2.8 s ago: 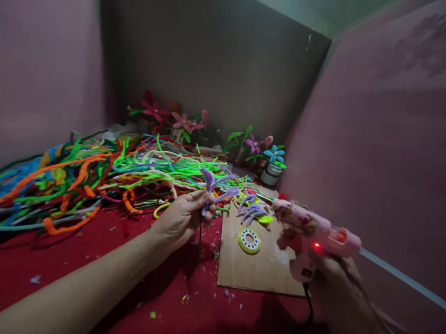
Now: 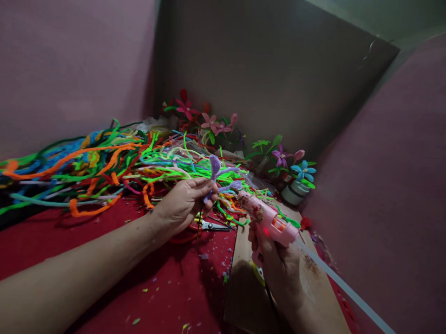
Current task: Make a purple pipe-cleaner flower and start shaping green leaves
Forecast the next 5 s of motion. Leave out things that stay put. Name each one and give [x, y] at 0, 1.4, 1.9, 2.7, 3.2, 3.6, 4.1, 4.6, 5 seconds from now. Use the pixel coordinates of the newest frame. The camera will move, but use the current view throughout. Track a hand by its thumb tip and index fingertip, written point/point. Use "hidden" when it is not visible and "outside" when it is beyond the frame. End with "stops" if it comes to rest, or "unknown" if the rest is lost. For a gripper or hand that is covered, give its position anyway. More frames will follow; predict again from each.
purple pipe-cleaner flower: [214, 173] [215, 173] [215, 172] [221, 172] [222, 174] [235, 190] [240, 193] [245, 198] [248, 203]
pink hot glue gun: hidden hidden hidden [321, 275] [318, 270] [331, 287] stops
purple pipe-cleaner petal: [235, 186] [235, 185] [235, 185] [242, 185] [244, 187] [261, 206] [282, 217] [266, 217] [267, 214]
left hand: [216, 186]/[216, 191] [217, 187]/[216, 191] [217, 186]/[215, 191] [218, 187]/[220, 188] [222, 192]/[222, 194] [236, 210]/[233, 213] [240, 208]/[242, 220] [241, 215]/[242, 225] [242, 220]/[236, 233]

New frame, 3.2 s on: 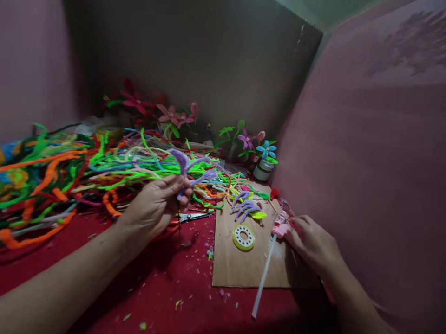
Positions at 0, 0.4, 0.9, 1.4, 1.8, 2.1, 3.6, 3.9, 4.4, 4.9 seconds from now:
purple pipe-cleaner flower: [185, 167] [198, 178] [204, 180] [209, 184] [212, 188] [212, 188] [219, 187] [215, 192] [211, 192] [204, 184]
pink hot glue gun: [282, 226] [290, 235] stops
purple pipe-cleaner petal: [209, 174] [223, 187] [239, 192] [228, 195] [228, 192] [228, 191] hidden hidden hidden hidden
left hand: [189, 183]/[188, 185] [202, 196]/[201, 199] [205, 194]/[210, 203] [208, 199]/[210, 208] [209, 203]/[206, 215] [209, 204]/[208, 215] [215, 206]/[210, 194] [206, 211]/[211, 207] [207, 209]/[207, 205] [206, 201]/[204, 197]
right hand: [286, 228]/[281, 222] [209, 199]/[204, 201] [218, 201]/[218, 207] [214, 203]/[209, 203] [214, 201]/[208, 202] [211, 202]/[208, 202] [211, 200]/[208, 192] [208, 202]/[206, 198] [207, 203]/[204, 194] [206, 201]/[209, 193]

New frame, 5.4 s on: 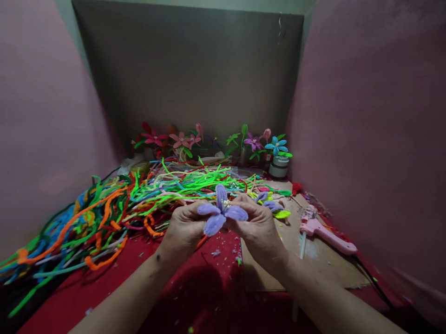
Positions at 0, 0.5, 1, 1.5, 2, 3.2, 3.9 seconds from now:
purple pipe-cleaner flower: [222, 212] [218, 214] [220, 213] [225, 198] [226, 198] [219, 197] [227, 196]
left hand: [224, 220]/[220, 218] [228, 225]/[217, 220] [223, 238]/[220, 240] [228, 222]/[231, 221] [225, 218]/[228, 230] [223, 221]/[224, 230] [229, 216]/[227, 234]
right hand: [219, 219]/[224, 222] [220, 222]/[222, 236] [218, 231]/[222, 239] [222, 212]/[220, 209] [221, 210]/[221, 218] [227, 202]/[224, 207] [225, 210]/[227, 224]

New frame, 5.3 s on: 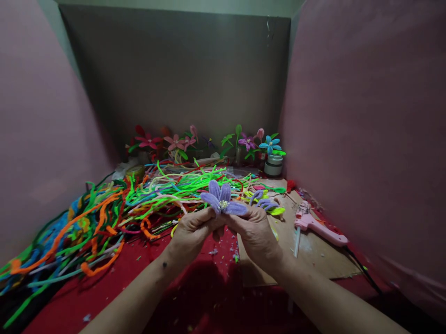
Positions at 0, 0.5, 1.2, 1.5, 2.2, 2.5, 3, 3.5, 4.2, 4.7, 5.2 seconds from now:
purple pipe-cleaner flower: [222, 201] [221, 205] [196, 185] [201, 187] [201, 188] [208, 191] [224, 198] [214, 192] [185, 179] [187, 180] [191, 180]
pink hot glue gun: [314, 225] [314, 225] [314, 225] [314, 225] [314, 225] [314, 225] [314, 225] [306, 217] [267, 191] [249, 200] hidden
purple pipe-cleaner petal: hidden hidden hidden [265, 203] [262, 194] [257, 194] [241, 206] [235, 201] [208, 184] [204, 186] [206, 189]
left hand: [225, 218]/[226, 230] [225, 221]/[225, 235] [208, 200]/[207, 203] [211, 203]/[210, 207] [213, 205]/[213, 207] [217, 208]/[218, 209] [230, 218]/[233, 225] [225, 214]/[223, 216] [199, 197]/[201, 203] [197, 196]/[200, 202] [201, 198]/[203, 205]
right hand: [221, 213]/[220, 228] [223, 215]/[224, 230] [278, 167]/[275, 179] [278, 204]/[274, 207] [266, 193]/[269, 190] [264, 192]/[265, 190] [243, 206]/[247, 201] [317, 227]/[312, 211] [269, 204]/[263, 206] [250, 217]/[245, 211] unknown

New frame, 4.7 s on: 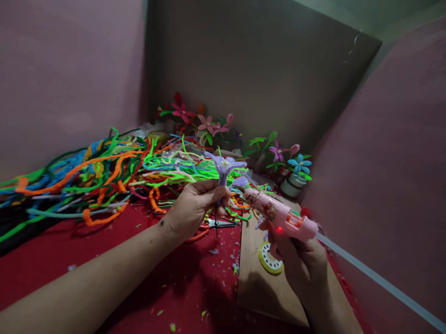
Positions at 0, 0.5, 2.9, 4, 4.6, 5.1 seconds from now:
purple pipe-cleaner flower: [224, 168] [228, 170] [230, 172] [228, 175] [245, 185] [241, 185]
pink hot glue gun: [281, 216] hidden [278, 220] [316, 253] [327, 268] [327, 268]
purple pipe-cleaner petal: [240, 182] [240, 185] [239, 190] [245, 190] [271, 209] [284, 223]
left hand: [229, 189]/[229, 197] [232, 193]/[230, 200] [233, 194]/[230, 203] [235, 196]/[233, 203] [252, 218]/[250, 225] [247, 208]/[245, 217]

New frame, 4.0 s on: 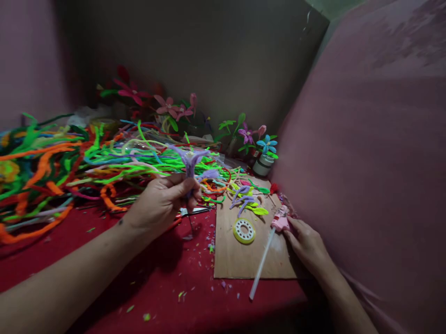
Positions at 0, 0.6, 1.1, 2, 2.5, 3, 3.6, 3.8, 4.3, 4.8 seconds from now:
purple pipe-cleaner flower: [190, 161] [204, 168] [203, 169] [213, 176] [213, 178] [215, 180] [218, 193] [217, 195] [227, 192] [228, 188]
pink hot glue gun: [282, 221] [289, 231] stops
purple pipe-cleaner petal: [210, 174] [233, 189] [243, 199] [234, 186] [232, 186] [234, 190] hidden hidden hidden hidden
left hand: [200, 182]/[199, 189] [213, 200]/[213, 207] [210, 192]/[210, 200] [206, 202]/[207, 210] [205, 204]/[211, 209] [206, 207]/[211, 214] [207, 206]/[208, 217] [207, 205]/[209, 218] [205, 195]/[212, 169] [210, 208]/[225, 194]
right hand: [290, 230]/[285, 220] [213, 196]/[212, 203] [222, 201]/[219, 200] [219, 193]/[214, 194] [213, 193]/[216, 207] [212, 191]/[217, 205] [210, 202]/[219, 216] [213, 205]/[211, 216] [222, 200]/[212, 203] [223, 200]/[214, 202]

